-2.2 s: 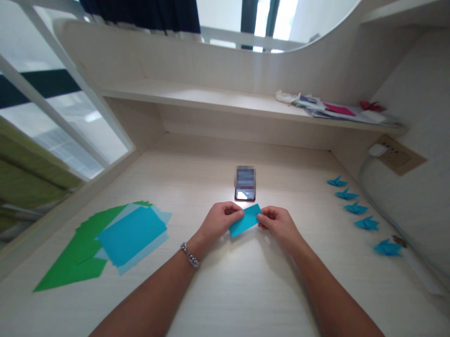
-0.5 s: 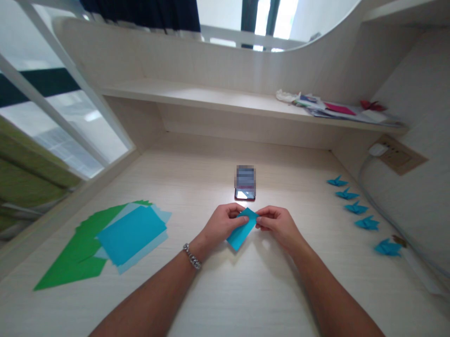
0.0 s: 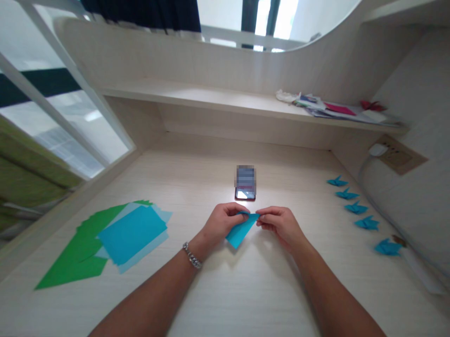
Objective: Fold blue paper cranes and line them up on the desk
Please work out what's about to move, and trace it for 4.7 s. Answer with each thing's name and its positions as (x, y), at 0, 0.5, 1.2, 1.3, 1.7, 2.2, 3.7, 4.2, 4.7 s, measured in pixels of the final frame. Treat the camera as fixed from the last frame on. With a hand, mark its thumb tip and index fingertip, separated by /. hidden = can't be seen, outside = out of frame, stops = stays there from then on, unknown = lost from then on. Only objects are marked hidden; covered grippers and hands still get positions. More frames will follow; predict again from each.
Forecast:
left hand: (249, 218)/(251, 215) (250, 217)/(252, 215) (248, 219)/(252, 216) (248, 220)/(252, 216) (249, 219)/(254, 216) (249, 219)/(254, 217) (248, 225)/(253, 224) (246, 222)/(253, 220) (251, 221)/(252, 216)
right hand: (259, 218)/(257, 214) (257, 220)/(256, 216) (259, 220)/(257, 215) (258, 220)/(256, 215) (258, 219)/(257, 215) (258, 219)/(258, 215) (252, 222)/(250, 221) stops

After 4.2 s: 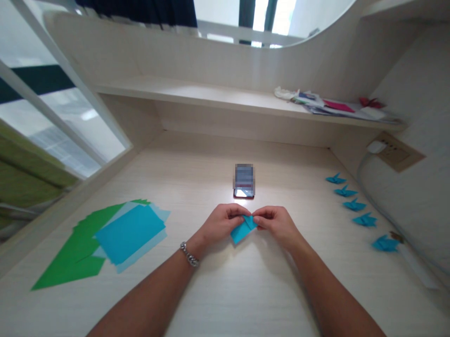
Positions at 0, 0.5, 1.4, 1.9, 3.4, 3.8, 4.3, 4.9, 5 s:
left hand: (244, 220)/(252, 219) (249, 219)/(250, 214) (245, 216)/(249, 213) (247, 216)/(247, 211) (250, 218)/(250, 222) (250, 219)/(249, 224) (247, 216)/(248, 221) (244, 214)/(244, 219) (243, 211)/(242, 219)

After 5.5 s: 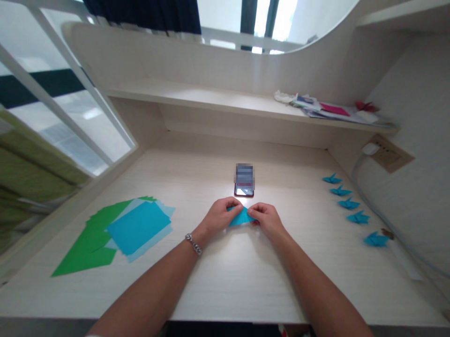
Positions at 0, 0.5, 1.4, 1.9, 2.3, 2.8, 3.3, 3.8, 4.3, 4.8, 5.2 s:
blue origami paper: (242, 217) (243, 220) (236, 222) (247, 213) (250, 209) (246, 215) (242, 220) (241, 220) (242, 225) stops
left hand: (243, 207)/(244, 211) (244, 212)/(245, 216) (241, 214)/(242, 218) (236, 208)/(239, 207) (245, 211)/(245, 212) (244, 212)/(244, 212) (241, 214)/(245, 210) (240, 213)/(245, 211) (245, 217)/(244, 212) stops
right hand: (248, 211)/(249, 214) (247, 215)/(246, 217) (248, 218)/(248, 222) (260, 212)/(264, 216) (248, 220)/(248, 223) (252, 208)/(253, 212) (253, 215)/(248, 211) (255, 217)/(250, 212) (247, 218)/(246, 217) stops

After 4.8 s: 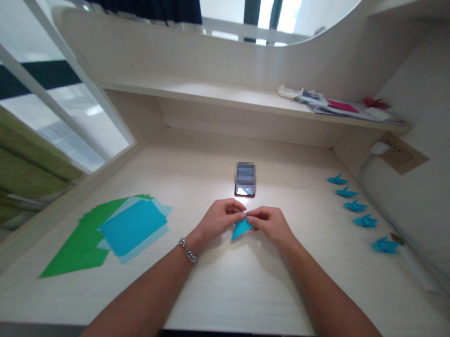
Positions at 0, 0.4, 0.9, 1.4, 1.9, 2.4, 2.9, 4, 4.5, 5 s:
left hand: (247, 217)/(246, 212) (247, 219)/(246, 213) (246, 218)/(244, 211) (246, 219)/(246, 213) (247, 218)/(248, 218) (246, 219)/(247, 221) (246, 220)/(247, 222) (244, 209)/(241, 221) (246, 208)/(246, 215) (247, 209)/(247, 215)

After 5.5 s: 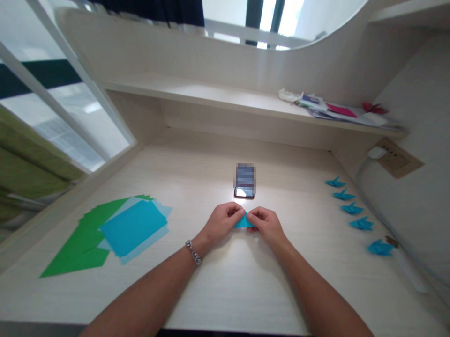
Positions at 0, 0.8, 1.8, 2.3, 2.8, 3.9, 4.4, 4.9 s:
blue origami paper: (243, 222) (244, 221) (244, 221) (244, 223) (246, 221) (237, 207) (243, 219) (254, 219)
left hand: (246, 212)/(245, 218) (247, 211)/(246, 217) (247, 211)/(247, 217) (245, 211)/(245, 217) (246, 209)/(246, 215) (236, 200)/(236, 203) (244, 213)/(242, 218) (241, 212)/(243, 214)
right hand: (247, 215)/(248, 219) (247, 215)/(249, 219) (248, 215)/(248, 219) (245, 214)/(246, 218) (247, 211)/(246, 215) (264, 214)/(263, 217) (252, 216)/(253, 219) (260, 213)/(261, 217)

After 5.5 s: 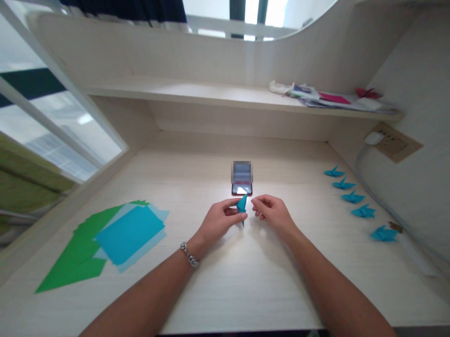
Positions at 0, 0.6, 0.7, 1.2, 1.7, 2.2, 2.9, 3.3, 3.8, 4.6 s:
blue origami paper: (242, 207) (243, 211) (243, 211) (244, 210) (242, 209) (243, 209) (248, 212) (251, 209) (249, 218) (251, 218)
left hand: (248, 217)/(247, 202) (250, 221)/(249, 205) (250, 221)/(250, 205) (250, 221)/(250, 204) (249, 219)/(249, 203) (248, 220)/(249, 202) (250, 224)/(253, 205) (244, 209)/(246, 200) (246, 214)/(247, 210) (245, 213)/(244, 217)
right hand: (252, 203)/(251, 206) (247, 213)/(246, 210) (246, 215)/(246, 210) (247, 213)/(246, 212) (247, 214)/(245, 209) (250, 214)/(244, 209) (252, 214)/(246, 207) (256, 210)/(248, 206) (247, 214)/(248, 205) (248, 215)/(249, 206)

